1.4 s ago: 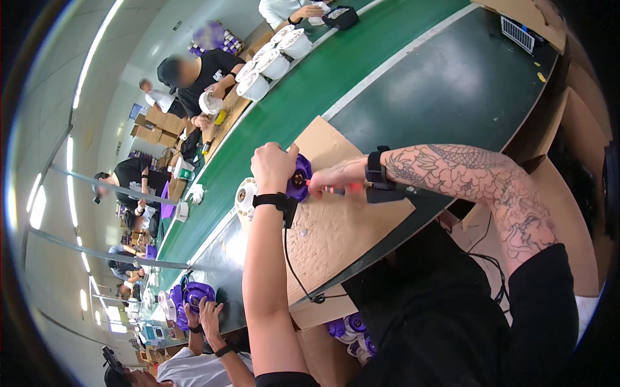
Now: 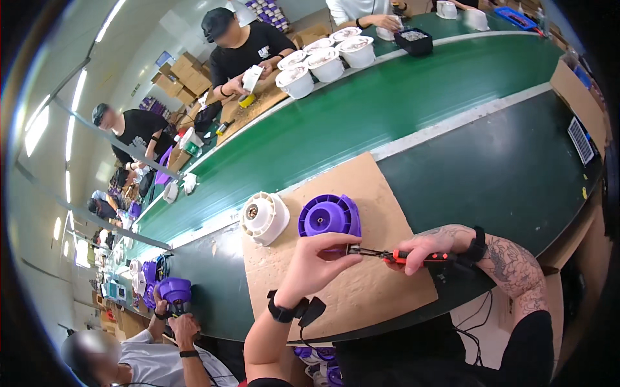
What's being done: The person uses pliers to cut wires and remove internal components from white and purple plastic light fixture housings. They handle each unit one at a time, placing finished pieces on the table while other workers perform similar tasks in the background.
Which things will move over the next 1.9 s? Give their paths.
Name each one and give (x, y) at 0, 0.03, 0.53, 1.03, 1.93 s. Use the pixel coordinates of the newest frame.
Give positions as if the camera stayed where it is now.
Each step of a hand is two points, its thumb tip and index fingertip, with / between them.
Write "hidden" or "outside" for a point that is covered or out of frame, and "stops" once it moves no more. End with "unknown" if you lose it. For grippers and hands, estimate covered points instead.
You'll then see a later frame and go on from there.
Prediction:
purple plastic housing: (328, 219) (328, 219) (328, 219) (328, 219) (300, 125)
red and black handled pliers: (397, 256) (398, 256) (403, 263) (396, 264) (385, 228)
small metal component: (353, 249) (353, 248) (353, 248) (318, 236) hidden
left hand: (360, 260)/(361, 243) (359, 260)/(360, 242) (358, 260)/(361, 239) (325, 243)/(323, 226) (319, 140)/(310, 139)
right hand: (402, 273)/(404, 270) (401, 272)/(404, 269) (418, 260)/(391, 276) (416, 278)/(388, 279) (399, 263)/(387, 262)

